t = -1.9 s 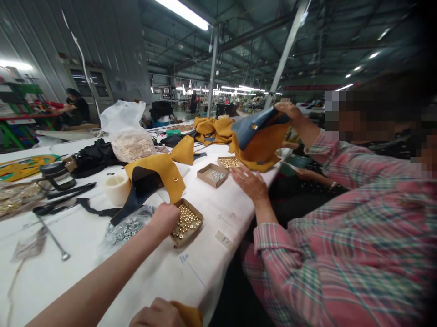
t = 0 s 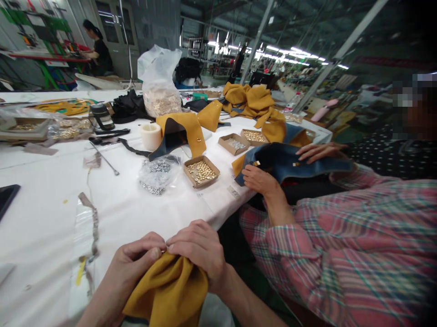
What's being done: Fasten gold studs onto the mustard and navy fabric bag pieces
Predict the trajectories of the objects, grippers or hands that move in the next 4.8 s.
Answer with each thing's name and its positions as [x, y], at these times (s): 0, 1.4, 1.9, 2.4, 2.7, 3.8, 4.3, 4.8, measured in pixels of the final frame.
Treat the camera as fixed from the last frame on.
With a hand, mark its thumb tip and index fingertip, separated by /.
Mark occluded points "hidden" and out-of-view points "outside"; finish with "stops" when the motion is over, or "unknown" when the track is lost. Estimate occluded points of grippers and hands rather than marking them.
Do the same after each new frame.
mustard and navy fabric bag piece: [167, 291] [166, 254] [150, 251] [146, 256] [141, 259] [148, 221] [162, 226] [161, 229]
left hand: [162, 249]/[162, 256] [134, 272]/[127, 232] [119, 241]/[131, 229] [124, 194]/[119, 204] [106, 242]/[108, 212] unknown

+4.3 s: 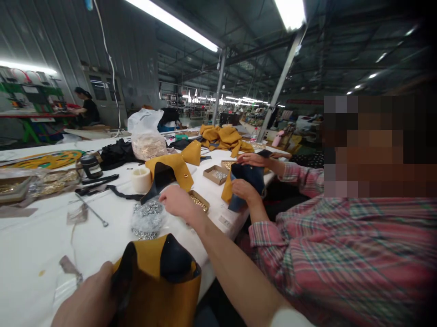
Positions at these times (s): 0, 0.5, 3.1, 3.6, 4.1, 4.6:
mustard and navy fabric bag piece: [158, 282] [158, 285] [159, 313] [159, 308] [156, 322] [153, 324]
left hand: [115, 283]/[116, 286] [117, 278]/[121, 280] [127, 272]/[128, 267] [115, 277]/[123, 275] [124, 269]/[129, 269] unknown
right hand: [166, 206]/[161, 207] [151, 212]/[153, 209] [148, 275]/[137, 284] [144, 274]/[138, 280] [138, 272]/[138, 282] [140, 267]/[139, 276]

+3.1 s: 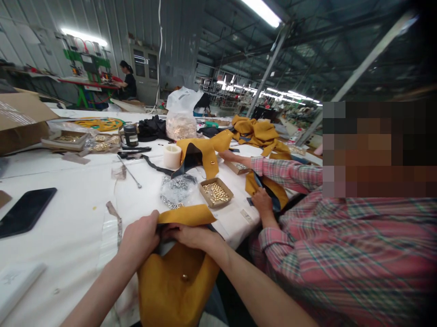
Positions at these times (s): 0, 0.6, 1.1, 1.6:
left hand: [154, 228]/[155, 225] [145, 228]/[150, 229] [151, 225]/[155, 227] unknown
right hand: [170, 237]/[161, 240] [168, 234]/[162, 238] [167, 231]/[165, 238] [166, 228]/[164, 234]

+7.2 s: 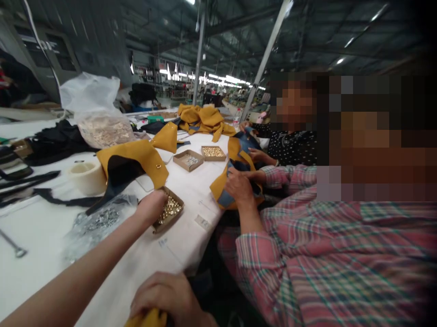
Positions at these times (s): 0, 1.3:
left hand: [166, 204]/[166, 207] [116, 325]/[124, 314]

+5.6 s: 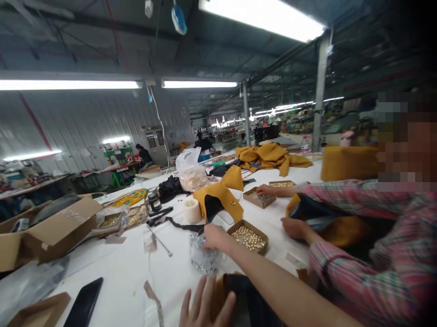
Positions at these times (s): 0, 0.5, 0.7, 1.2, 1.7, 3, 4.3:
mustard and navy fabric bag piece: [236, 302] [240, 325] outside outside outside outside outside
right hand: [201, 244]/[205, 236] [207, 240]/[206, 239] [207, 235]/[206, 237] [249, 324]/outside outside unknown

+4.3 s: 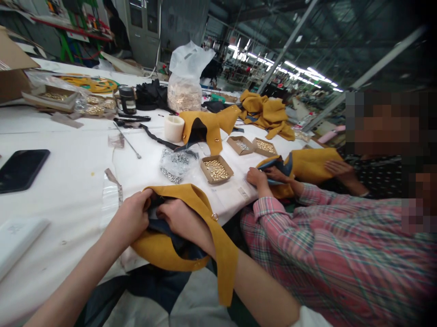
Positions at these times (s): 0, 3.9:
mustard and navy fabric bag piece: [179, 234] [185, 218]
left hand: [142, 210]/[152, 205] [164, 211]/[153, 207]
right hand: [162, 214]/[158, 219] [158, 200]/[156, 193]

